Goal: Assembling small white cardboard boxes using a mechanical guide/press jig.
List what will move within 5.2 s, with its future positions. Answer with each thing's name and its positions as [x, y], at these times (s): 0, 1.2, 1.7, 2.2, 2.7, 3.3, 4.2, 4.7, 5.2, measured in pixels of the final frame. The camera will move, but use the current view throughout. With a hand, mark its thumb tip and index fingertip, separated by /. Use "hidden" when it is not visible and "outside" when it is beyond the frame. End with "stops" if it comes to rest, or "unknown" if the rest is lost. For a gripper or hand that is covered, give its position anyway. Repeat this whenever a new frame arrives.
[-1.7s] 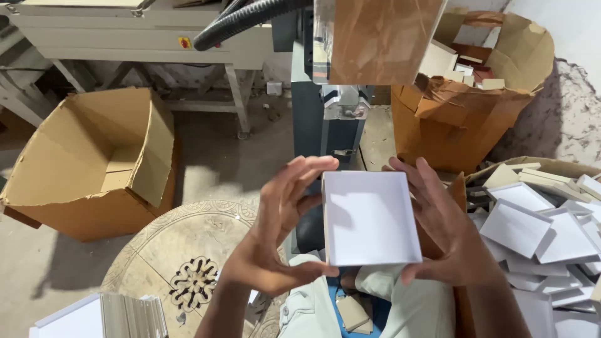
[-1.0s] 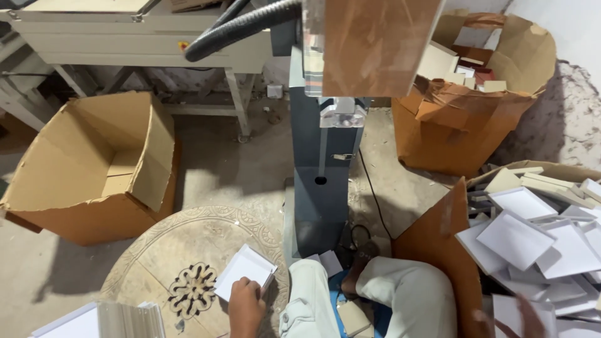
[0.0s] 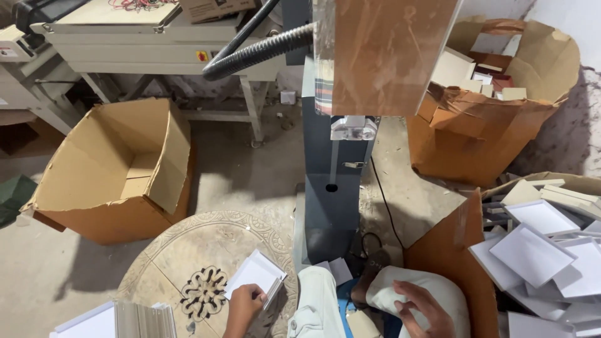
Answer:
shallow white cardboard box: [255, 279] [361, 156] [354, 143] [368, 148] [350, 144] [352, 142] [352, 141] [355, 144] [378, 218]
left hand: [264, 296]/[261, 295] [324, 153]/[322, 134] [321, 136]/[328, 120] [339, 151]/[354, 138] [316, 140]/[322, 124] [317, 138]/[325, 121] [322, 136]/[330, 123] [326, 140]/[325, 124] [360, 261]/[338, 179]
right hand: [398, 305]/[396, 286] [383, 167]/[390, 136] [385, 142]/[383, 125] [389, 154]/[388, 130] [383, 147]/[382, 126] [389, 144]/[385, 117] [382, 139]/[395, 114] [387, 145]/[393, 128] [391, 254]/[394, 243]

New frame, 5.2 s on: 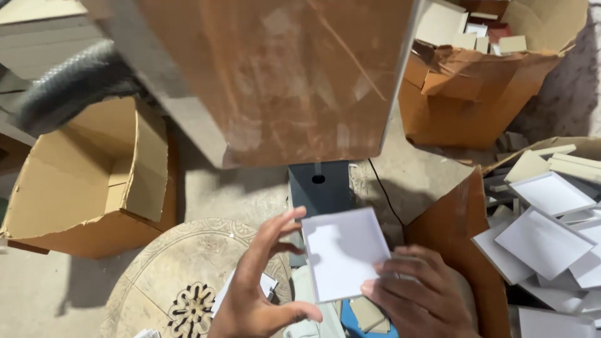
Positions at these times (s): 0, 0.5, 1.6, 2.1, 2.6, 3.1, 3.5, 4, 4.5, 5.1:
shallow white cardboard box: [346, 253] [343, 295] hidden hidden hidden hidden hidden hidden hidden hidden
shallow white cardboard box: [230, 293] [230, 293] [230, 293] [283, 297] [308, 165] [307, 159] [298, 162] [297, 157] [295, 154] [299, 164]
left hand: [322, 321]/[291, 210] outside/[294, 253] [254, 322]/[250, 315] [260, 314]/[256, 310] [251, 172]/[239, 154] [255, 163]/[252, 150] [243, 174]/[239, 161] [242, 183]/[240, 175] [233, 174]/[230, 156] [238, 178]/[237, 162]
right hand: [365, 295]/[367, 284] outside/[378, 273] unknown

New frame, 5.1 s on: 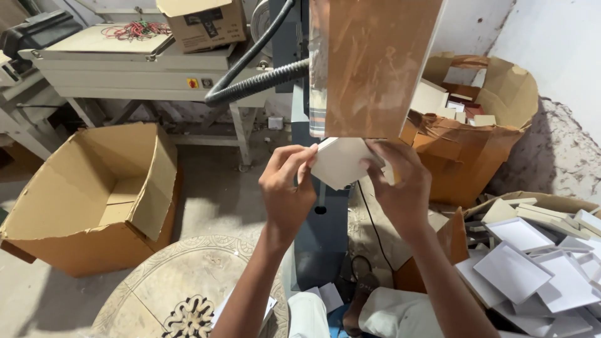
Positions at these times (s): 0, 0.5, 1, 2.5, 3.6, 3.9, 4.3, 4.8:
shallow white cardboard box: [342, 161] [344, 156] [361, 213] hidden hidden hidden hidden hidden
shallow white cardboard box: [230, 310] [230, 310] [230, 310] [249, 296] [353, 158] stops
left hand: [307, 158]/[314, 144] [319, 165]/[308, 139] [338, 257]/[320, 171] [261, 318]/[258, 315] [322, 149]/[333, 133] [322, 152]/[333, 135] [324, 158]/[334, 145] [322, 151]/[331, 138]
right hand: [366, 159]/[375, 137] [368, 167]/[376, 149] [386, 240]/[384, 231] [529, 327]/[542, 308] [374, 161]/[375, 137] [372, 162]/[375, 141] [381, 160]/[393, 133] [376, 160]/[379, 141]

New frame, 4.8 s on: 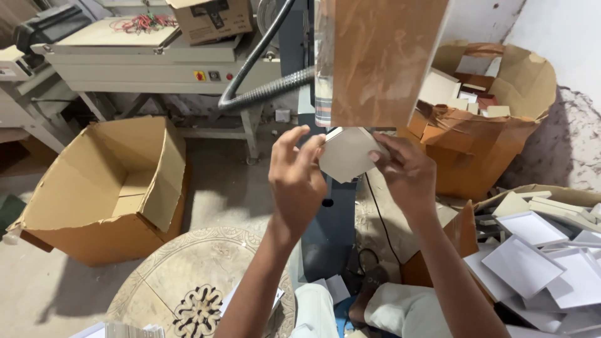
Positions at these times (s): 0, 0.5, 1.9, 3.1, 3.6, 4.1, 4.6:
shallow white cardboard box: [350, 153] [346, 156] [358, 200] [577, 282] stops
shallow white cardboard box: [239, 300] [239, 300] [239, 300] [239, 300] [244, 303] [267, 291] [353, 203]
left hand: [317, 147]/[326, 134] [314, 149]/[319, 134] [332, 234]/[310, 152] [264, 321]/[261, 320] [255, 330]/[256, 325] [260, 323]/[260, 308] [321, 201]/[318, 191]
right hand: [373, 155]/[377, 136] [370, 156]/[371, 135] [374, 231]/[369, 222] unknown

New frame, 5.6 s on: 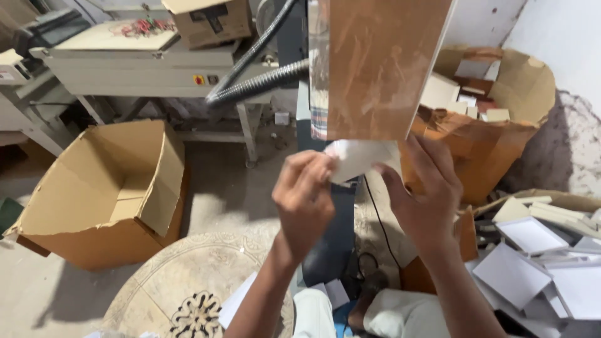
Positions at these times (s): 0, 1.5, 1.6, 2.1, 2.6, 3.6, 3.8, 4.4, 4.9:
shallow white cardboard box: [362, 160] [362, 163] [347, 158] [347, 160] [363, 233] [575, 289] stops
shallow white cardboard box: [239, 302] [239, 302] [239, 302] [239, 302] [239, 302] [239, 302] [264, 281] [351, 208] [342, 160]
left hand: [334, 170]/[340, 161] [328, 165]/[343, 155] [316, 157]/[321, 147] [317, 165]/[311, 144] [341, 301]/[312, 189] [279, 314]/[265, 298] [266, 318]/[265, 314] [330, 202]/[320, 188] [319, 157]/[320, 146]
right hand: [379, 169]/[386, 147] [367, 168]/[375, 143] [364, 158]/[376, 132] [368, 170]/[373, 149] [382, 266]/[384, 262] unknown

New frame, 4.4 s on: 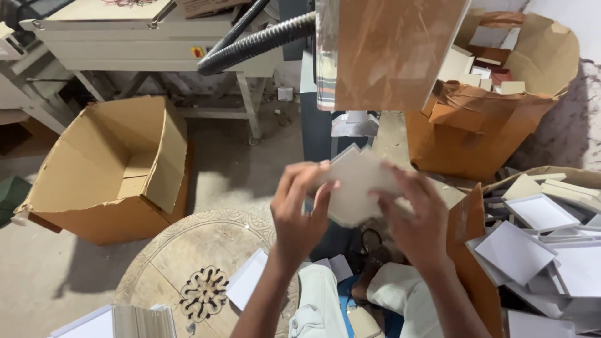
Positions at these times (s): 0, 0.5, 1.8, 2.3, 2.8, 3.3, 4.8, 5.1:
shallow white cardboard box: [357, 186] [349, 139] [354, 137] [351, 137] [348, 142] [362, 165] [421, 289] [447, 276]
left hand: [333, 180]/[323, 165] [321, 132]/[323, 120] [323, 139]/[327, 124] [318, 138]/[323, 117] [318, 138]/[321, 121] [337, 173]/[312, 123] outside/[355, 233] [380, 337]/[351, 225]
right hand: [373, 200]/[381, 171] [376, 142]/[381, 121] [381, 137]/[400, 107] [378, 138]/[384, 116] [375, 144]/[380, 120] [387, 176]/[391, 155] outside/[516, 233] outside/[517, 229]

